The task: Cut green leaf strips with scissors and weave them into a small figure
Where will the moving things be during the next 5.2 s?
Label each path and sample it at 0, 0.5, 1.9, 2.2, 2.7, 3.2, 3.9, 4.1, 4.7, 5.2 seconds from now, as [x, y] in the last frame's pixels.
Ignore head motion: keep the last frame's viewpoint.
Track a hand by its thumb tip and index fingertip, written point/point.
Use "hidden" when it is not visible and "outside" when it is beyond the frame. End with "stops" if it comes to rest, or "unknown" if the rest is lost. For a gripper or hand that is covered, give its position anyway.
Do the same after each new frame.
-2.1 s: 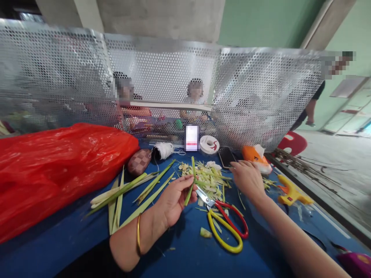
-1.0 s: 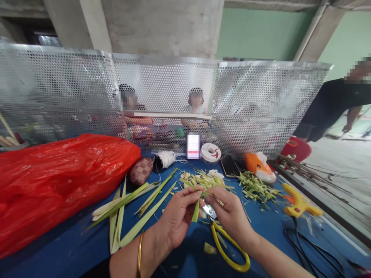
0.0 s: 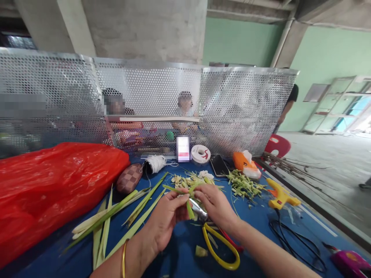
green leaf strip weaving: [190, 197] [192, 196] [191, 201] [193, 199] [191, 189] [187, 194] [196, 202] [196, 201] [201, 222] [199, 217]
left hand: [191, 195]/[187, 192] [188, 194]/[193, 189] [191, 192]/[190, 195] [190, 189]/[195, 194] [191, 191]/[194, 183] [190, 195]/[189, 190] [198, 201]/[197, 201] [196, 202]/[196, 205] [205, 216]/[206, 227] [202, 214]/[203, 223]
right hand: [199, 188]/[198, 195] [195, 195]/[191, 195] [191, 200]/[191, 203] [195, 194]/[193, 195] [197, 194]/[199, 196] [194, 204]/[201, 216] [197, 193]/[200, 199] [198, 194]/[200, 200] [194, 203]/[197, 209] [196, 200]/[194, 206]

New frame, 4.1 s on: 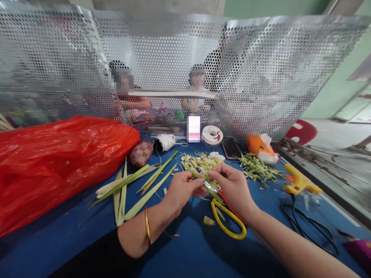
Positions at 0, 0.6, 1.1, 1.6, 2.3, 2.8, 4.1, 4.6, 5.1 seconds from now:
green leaf strip weaving: [206, 178] [211, 197] [209, 192] [199, 175] [204, 174] [205, 205] [200, 174] [205, 175] [204, 171]
left hand: [207, 179]/[207, 181] [215, 193]/[216, 202] [212, 190]/[213, 198] [200, 175]/[201, 174] [206, 174]/[204, 170] [213, 203]/[211, 211] [207, 174]/[208, 171] [207, 178]/[210, 173] [206, 174]/[207, 171]
right hand: [209, 171]/[211, 178] [205, 180]/[208, 185] [206, 177]/[205, 183] [201, 182]/[211, 195] [210, 173]/[214, 184] [201, 187]/[201, 189] [206, 187]/[196, 184] [208, 175]/[212, 181] [210, 168]/[209, 169]

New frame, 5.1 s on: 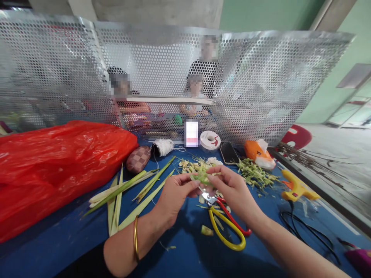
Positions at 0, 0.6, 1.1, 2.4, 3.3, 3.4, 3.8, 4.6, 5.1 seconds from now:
left hand: [203, 182]/[205, 178] [202, 180]/[202, 180] [203, 183]/[200, 186] [210, 186]/[211, 180] [210, 190]/[208, 182] [209, 191]/[208, 181] [207, 186]/[207, 183] [204, 183]/[204, 178] [204, 186]/[201, 181]
right hand: [208, 175]/[207, 176] [213, 184]/[199, 187] [210, 185]/[202, 190] [206, 178]/[212, 187] [205, 179]/[210, 187] [206, 180]/[211, 188] [205, 179]/[211, 189] [205, 179]/[208, 187] [203, 181]/[207, 188]

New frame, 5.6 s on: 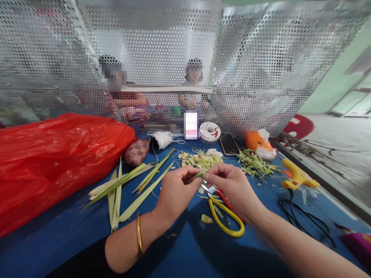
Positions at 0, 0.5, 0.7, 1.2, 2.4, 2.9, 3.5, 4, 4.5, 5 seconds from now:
green leaf strip weaving: [201, 174] [200, 168] [200, 169] [202, 172] [200, 170] [199, 172] [194, 169] [203, 179] [203, 173] [200, 172]
left hand: [202, 179]/[204, 173] [202, 173]/[201, 170] [202, 173]/[201, 171] [207, 180]/[207, 179] [200, 168]/[201, 174] [208, 174]/[206, 178] [203, 171]/[200, 166] [209, 191]/[211, 182] [207, 178]/[206, 186] [201, 171]/[202, 176]
right hand: [203, 175]/[208, 181] [204, 171]/[211, 169] [202, 171]/[209, 164] [203, 173]/[202, 171] [213, 160]/[211, 167] [195, 184]/[194, 194] [192, 191]/[196, 208] [205, 171]/[210, 176] [206, 167]/[209, 171] [202, 177]/[210, 191]

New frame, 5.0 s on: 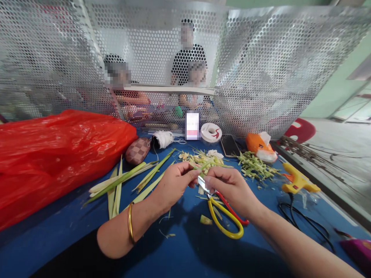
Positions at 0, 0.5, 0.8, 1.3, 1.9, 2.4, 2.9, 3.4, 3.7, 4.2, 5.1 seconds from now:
green leaf strip weaving: [201, 173] [199, 173] [207, 186] [211, 198] [209, 185] [209, 190] [205, 180] [197, 170] [199, 172] [197, 176] [200, 172]
left hand: [202, 172]/[202, 176] [202, 171]/[201, 177] [211, 192]/[209, 199] [212, 204]/[207, 216] [212, 186]/[210, 188] [213, 184]/[213, 191] [213, 182]/[211, 188] [208, 175]/[208, 168] [205, 171]/[207, 167] [202, 171]/[203, 168] [203, 174]/[204, 171]
right hand: [202, 178]/[210, 191] [205, 180]/[216, 196] [207, 177]/[204, 178] [205, 181]/[206, 186] [205, 172]/[206, 177] [204, 173]/[213, 183] [209, 168]/[209, 171] [193, 187]/[193, 196] [197, 184]/[199, 198] [195, 189]/[198, 203] [202, 182]/[208, 196]

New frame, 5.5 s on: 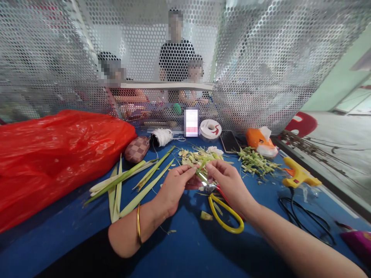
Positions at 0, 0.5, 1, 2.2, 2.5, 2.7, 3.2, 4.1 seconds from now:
green leaf strip weaving: [202, 169] [203, 180] [206, 187] [211, 197] [211, 199] [212, 199] [200, 177] [201, 176]
left hand: [200, 168]/[204, 171] [210, 179]/[208, 183] [211, 185]/[207, 192] [211, 192]/[201, 208] [218, 195]/[206, 209] [218, 194]/[205, 210] [202, 171]/[204, 184] [204, 171]/[206, 181]
right hand: [205, 164]/[207, 175] [203, 169]/[211, 179] [205, 171]/[212, 179] [203, 176]/[204, 184] [202, 178]/[203, 186] [201, 178]/[202, 186] [204, 179]/[213, 190] [204, 166]/[208, 174]

